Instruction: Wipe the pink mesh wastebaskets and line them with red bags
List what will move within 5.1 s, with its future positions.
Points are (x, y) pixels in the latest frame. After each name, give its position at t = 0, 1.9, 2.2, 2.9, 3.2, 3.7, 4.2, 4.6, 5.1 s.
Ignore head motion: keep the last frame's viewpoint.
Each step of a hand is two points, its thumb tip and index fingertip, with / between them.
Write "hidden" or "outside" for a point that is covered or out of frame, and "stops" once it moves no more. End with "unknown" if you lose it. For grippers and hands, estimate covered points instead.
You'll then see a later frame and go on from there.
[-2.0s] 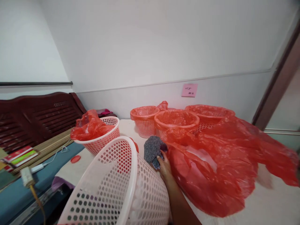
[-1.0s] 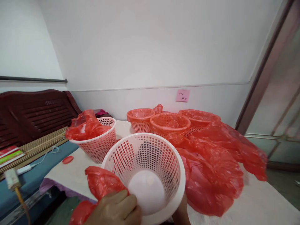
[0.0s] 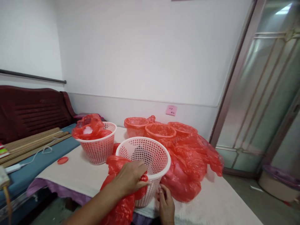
pale pink mesh wastebasket: (144, 167) (146, 173) stops
red plastic bag: (120, 191) hidden (136, 186) (149, 179) (142, 176) (149, 174) (153, 139) (147, 156) (144, 137)

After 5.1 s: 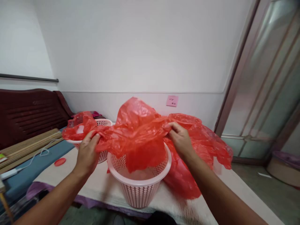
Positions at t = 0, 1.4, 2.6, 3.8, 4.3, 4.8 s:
pale pink mesh wastebasket: (139, 178) (139, 178) (136, 188) hidden hidden (138, 177)
red plastic bag: (137, 134) (136, 160) (124, 186) hidden hidden (135, 181)
right hand: (167, 129)/(165, 131) (162, 175)/(155, 174) (151, 214)/(152, 219) unknown

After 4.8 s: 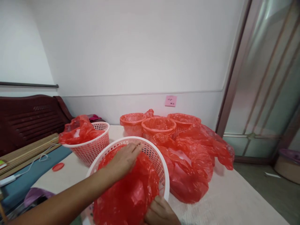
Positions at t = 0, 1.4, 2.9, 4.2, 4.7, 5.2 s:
pale pink mesh wastebasket: (127, 182) (126, 177) (121, 191) (122, 189) (125, 189) (136, 182)
red plastic bag: (127, 186) (128, 178) (122, 185) (126, 183) (128, 184) (135, 178)
left hand: (132, 158)/(143, 147) (140, 143)/(137, 147) (121, 140)/(118, 143) (124, 137)/(118, 143) (123, 138)/(117, 145) (109, 141)/(104, 149)
right hand: (147, 214)/outside (162, 173)/(161, 170) (155, 155)/(155, 161) (154, 154)/(148, 154) (148, 153)/(151, 158) (158, 149)/(161, 155)

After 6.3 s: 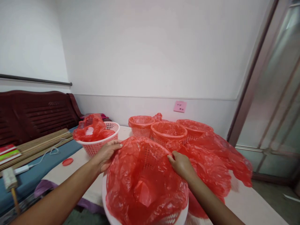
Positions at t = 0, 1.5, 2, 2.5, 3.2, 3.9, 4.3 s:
pale pink mesh wastebasket: (145, 187) (143, 190) (145, 189) (144, 185) (145, 183) stops
red plastic bag: (146, 181) (142, 175) (142, 175) (143, 169) (144, 166) (143, 165) (143, 163)
left hand: (125, 147)/(123, 143) (120, 143)/(123, 144) unknown
right hand: (170, 155)/(172, 160) (169, 155)/(165, 149) (171, 154)/(168, 149) (170, 152)/(167, 149) (169, 153)/(167, 154) (183, 175)/(178, 165) (181, 177)/(175, 174)

